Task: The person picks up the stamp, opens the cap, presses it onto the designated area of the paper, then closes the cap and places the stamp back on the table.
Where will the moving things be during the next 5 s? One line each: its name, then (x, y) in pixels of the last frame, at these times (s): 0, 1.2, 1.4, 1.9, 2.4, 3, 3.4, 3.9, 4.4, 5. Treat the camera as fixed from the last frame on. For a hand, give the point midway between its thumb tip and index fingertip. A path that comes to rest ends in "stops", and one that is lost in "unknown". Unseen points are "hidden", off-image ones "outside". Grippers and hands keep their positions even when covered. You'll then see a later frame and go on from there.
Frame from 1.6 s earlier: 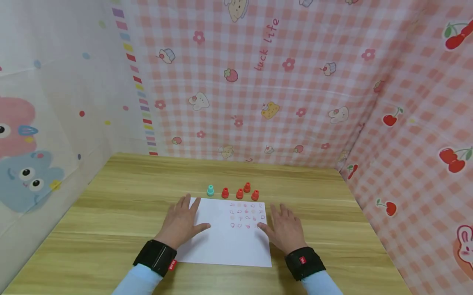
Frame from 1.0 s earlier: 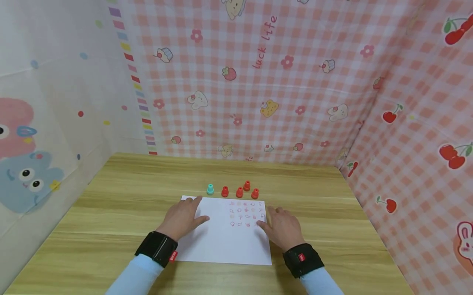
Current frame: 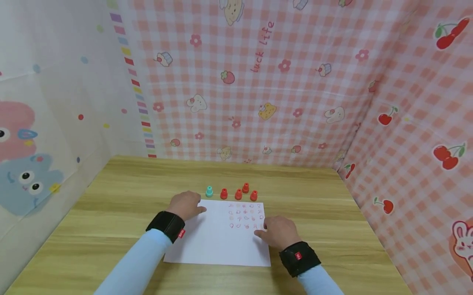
teal stamp: (209, 191) hidden hidden hidden (205, 191) (208, 198) (218, 201) (230, 209) (233, 214) (233, 213)
teal stamp cap: (209, 195) hidden hidden hidden hidden (212, 199) (223, 203) (236, 211) (239, 215) (239, 215)
left hand: (203, 205) (212, 189) (212, 190) (210, 189) (206, 190) (212, 198) (221, 201) (231, 208) (236, 213) (237, 212)
right hand: (258, 229) (258, 232) (258, 232) (257, 231) (254, 229) (250, 221) (246, 217) (239, 209) stops

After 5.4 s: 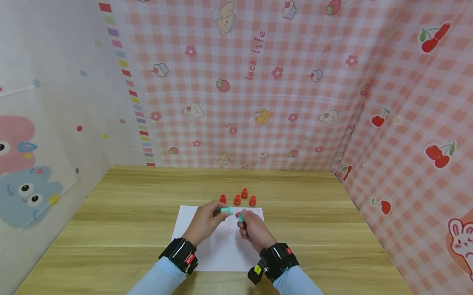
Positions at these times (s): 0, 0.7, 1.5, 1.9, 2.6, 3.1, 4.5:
right hand: (238, 210) (240, 208) (241, 209) (242, 209) (246, 207) stops

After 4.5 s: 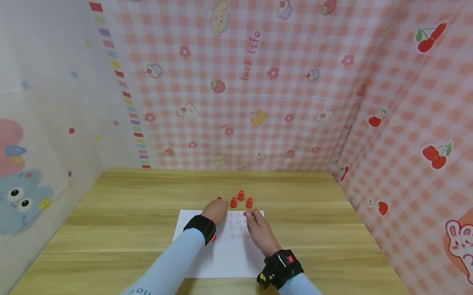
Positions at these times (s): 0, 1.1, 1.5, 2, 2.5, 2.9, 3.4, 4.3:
teal stamp: hidden (222, 204) (227, 211) (230, 215) (231, 216) (233, 215) (232, 214) (202, 205)
teal stamp cap: hidden hidden hidden hidden (237, 218) (239, 217) (237, 215) (207, 207)
left hand: (224, 207) (226, 203) (229, 207) (232, 212) (234, 213) (237, 213) (235, 212) (207, 203)
right hand: (245, 211) (245, 209) (242, 209) (239, 208) (236, 209) (239, 209) (235, 209) (238, 221)

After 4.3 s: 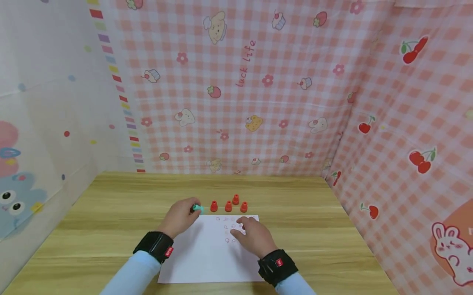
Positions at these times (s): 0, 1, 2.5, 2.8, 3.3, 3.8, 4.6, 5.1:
teal stamp: (197, 208) (164, 207) hidden hidden (132, 214) stops
teal stamp cap: (202, 210) hidden hidden hidden (133, 219) stops
left hand: (202, 206) (169, 206) (137, 204) (146, 200) (170, 201) (190, 203) (212, 201) (217, 202)
right hand: (233, 224) (240, 232) (241, 234) stops

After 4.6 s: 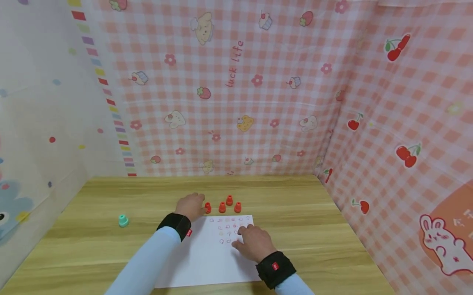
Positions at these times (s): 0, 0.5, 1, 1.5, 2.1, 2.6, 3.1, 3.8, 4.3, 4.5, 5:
red stamp: (208, 207) (208, 207) (210, 208) (208, 207) (202, 208) (199, 211) (197, 216) (209, 219) (218, 223) stops
red stamp cap: (208, 211) hidden hidden hidden (204, 209) (203, 213) (202, 217) (215, 220) (224, 224) stops
left hand: (205, 203) (210, 204) (208, 205) (208, 206) (204, 208) (202, 211) (201, 215) (213, 217) (222, 222) stops
right hand: (235, 236) (237, 236) (237, 236) (237, 236) (235, 234) (234, 232) (233, 230) (229, 222) (223, 218) stops

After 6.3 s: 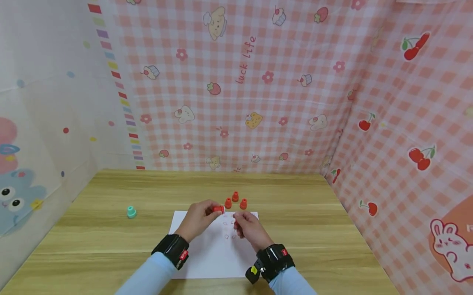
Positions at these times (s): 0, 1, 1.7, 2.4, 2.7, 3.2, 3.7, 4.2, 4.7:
left hand: (222, 208) (218, 213) (212, 209) stops

